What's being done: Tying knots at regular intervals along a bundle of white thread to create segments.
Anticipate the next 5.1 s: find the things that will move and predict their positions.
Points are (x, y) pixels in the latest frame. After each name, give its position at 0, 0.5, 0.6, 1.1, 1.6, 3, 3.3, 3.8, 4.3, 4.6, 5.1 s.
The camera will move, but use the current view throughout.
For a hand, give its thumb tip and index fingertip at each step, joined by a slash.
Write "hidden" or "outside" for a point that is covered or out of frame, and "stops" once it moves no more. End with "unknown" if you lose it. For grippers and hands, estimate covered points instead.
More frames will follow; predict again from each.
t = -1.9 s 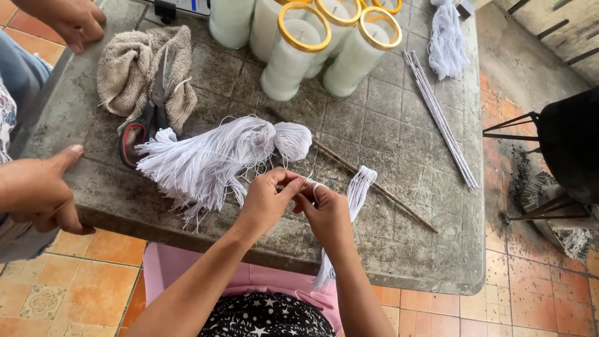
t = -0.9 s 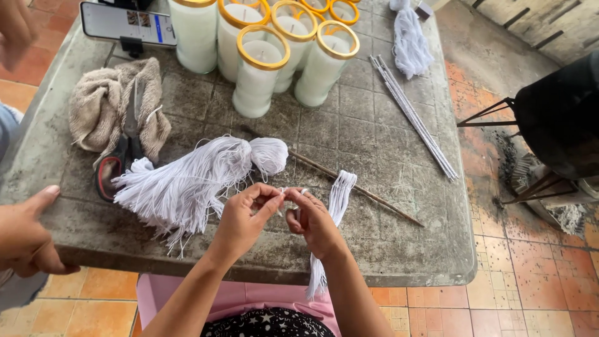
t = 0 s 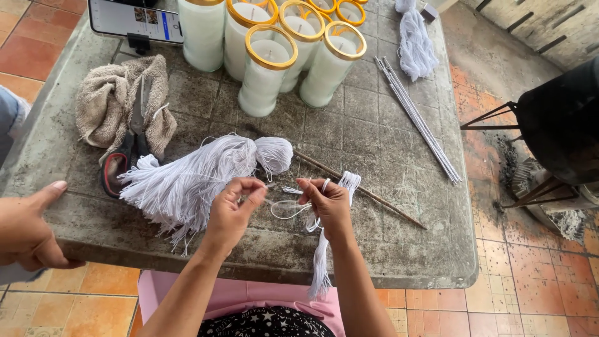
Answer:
small bunch of white thread strands: (298, 200) (301, 202) (302, 202) (309, 189) (307, 192) (280, 210) (289, 206) (290, 214) (290, 214) (288, 213) (286, 208)
left hand: (262, 192)/(262, 187) (286, 197)/(284, 197) (286, 198)/(285, 197) (221, 184)/(223, 173) (242, 191)/(239, 194) (275, 202)/(265, 195) (297, 233)/(291, 239) (287, 196)/(287, 198) (285, 195)/(286, 198) (276, 192)/(275, 194) (266, 186)/(265, 186)
right hand: (302, 181)/(299, 182) (292, 197)/(285, 188) (289, 197)/(282, 187) (376, 171)/(367, 166) (374, 175)/(365, 173) (286, 204)/(287, 197) (291, 193)/(295, 190) (289, 208)/(292, 206) (298, 195)/(296, 197) (291, 198)/(290, 198) (285, 199)/(284, 198)

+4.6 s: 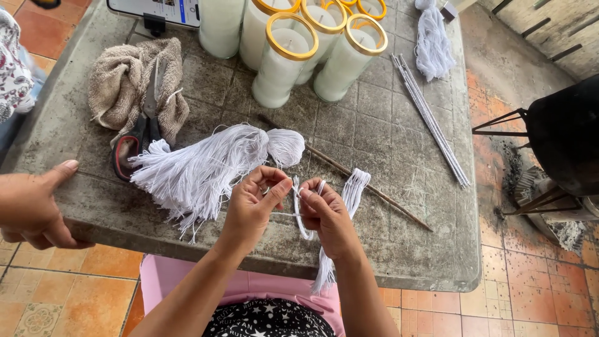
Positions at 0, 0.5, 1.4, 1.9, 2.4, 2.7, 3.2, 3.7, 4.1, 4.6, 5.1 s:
small bunch of white thread strands: (299, 206) (297, 201) (299, 193) (300, 203) (279, 193) (301, 223) (321, 189) (308, 189) (306, 192) (315, 187) (313, 188)
left hand: (289, 185)/(287, 186) (279, 178)/(277, 177) (291, 184)/(287, 186) (277, 210)/(279, 227) (255, 150)/(266, 144) (254, 151)/(261, 139) (290, 180)/(308, 174) (285, 183)/(296, 190) (291, 191)/(294, 193) (295, 200)/(291, 206) (290, 187)/(287, 191)
right hand: (302, 191)/(301, 191) (296, 191)/(294, 191) (293, 200)/(300, 212) (348, 160)/(330, 163) (278, 166)/(282, 163) (335, 271)/(338, 270) (352, 169)/(354, 173) (280, 203)/(278, 200) (276, 204)/(278, 203) (292, 195)/(289, 189) (290, 195)/(290, 194)

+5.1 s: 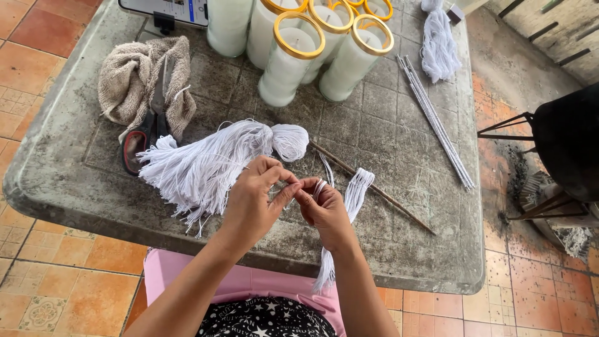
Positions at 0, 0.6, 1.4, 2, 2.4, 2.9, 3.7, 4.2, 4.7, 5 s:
small bunch of white thread strands: (319, 185) (311, 187) (317, 189) (320, 176) (313, 181) (308, 204) (305, 206) (304, 211) (301, 211) (299, 209)
left hand: (297, 184)/(293, 188) (275, 179)/(264, 175) (294, 197)/(289, 206) (247, 169)/(243, 172) (280, 183)/(277, 186) (302, 197)/(301, 191) (300, 184)/(300, 189) (302, 186)/(300, 192) (289, 176)/(287, 186) (276, 168)/(276, 179)
right hand: (296, 193)/(296, 192) (307, 184)/(306, 185) (289, 191)/(287, 186) (356, 166)/(357, 173) (288, 184)/(293, 182) (304, 206)/(305, 198) (304, 193)/(309, 194) stops

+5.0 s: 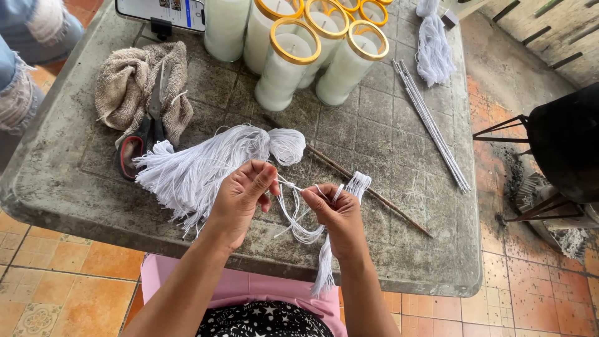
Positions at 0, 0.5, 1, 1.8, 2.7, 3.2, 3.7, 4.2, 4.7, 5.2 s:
small bunch of white thread strands: (296, 210) (300, 205) (307, 191) (305, 165) (347, 311) (334, 188) (307, 194) (309, 194) (304, 197) (321, 184)
left hand: (272, 169)/(273, 179) (297, 180)/(293, 185) (310, 188)/(319, 186) (270, 157)/(271, 155) (261, 152)/(268, 143) (259, 178)/(274, 175) (285, 198)/(280, 191) (280, 201)/(271, 205) (285, 217)/(278, 213) (293, 191)/(303, 206)
right hand: (303, 194)/(304, 193) (296, 186)/(293, 182) (320, 177)/(299, 182) (281, 160)/(288, 150) (348, 278)/(365, 283) (380, 175)/(383, 173) (293, 211)/(295, 203) (305, 199)/(313, 197) (288, 218)/(289, 203) (347, 157)/(350, 165)

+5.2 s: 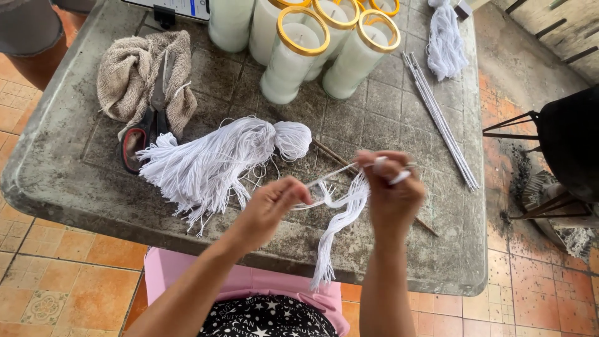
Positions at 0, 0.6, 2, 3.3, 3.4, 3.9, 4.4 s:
small bunch of white thread strands: (329, 185) (311, 183) (322, 194) (312, 194) (312, 194) (315, 195) (312, 190)
left hand: (301, 192)/(310, 207) (284, 185)/(289, 186) (303, 181)/(303, 187) (300, 185)/(300, 186) (297, 181)/(298, 184) (302, 184)/(304, 193) (298, 183)/(299, 197)
right hand: (357, 158)/(360, 165) (292, 196)/(290, 184) (309, 193)/(313, 190) (313, 192)/(307, 192) (309, 192)/(306, 194) (297, 190)/(299, 178) (313, 181)/(313, 182)

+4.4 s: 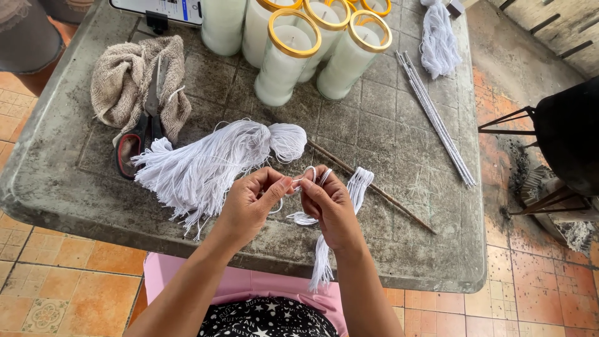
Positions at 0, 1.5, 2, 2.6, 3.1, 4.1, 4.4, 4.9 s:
small bunch of white thread strands: (303, 189) (310, 194) (314, 188) (295, 159) (344, 227) (332, 188) (306, 184) (321, 180)
left hand: (289, 182)/(291, 196) (300, 209)/(299, 218) (261, 183)/(264, 188) (256, 155)/(266, 149) (250, 148)/(260, 142) (256, 187)/(258, 185) (270, 194)/(265, 190) (286, 183)/(281, 190)
right hand: (305, 180)/(304, 181) (328, 165)/(301, 158) (324, 154)/(326, 158) (276, 151)/(280, 152) (321, 199)/(329, 206) (335, 179)/(335, 171) (280, 194)/(282, 188) (297, 182)/(310, 178)

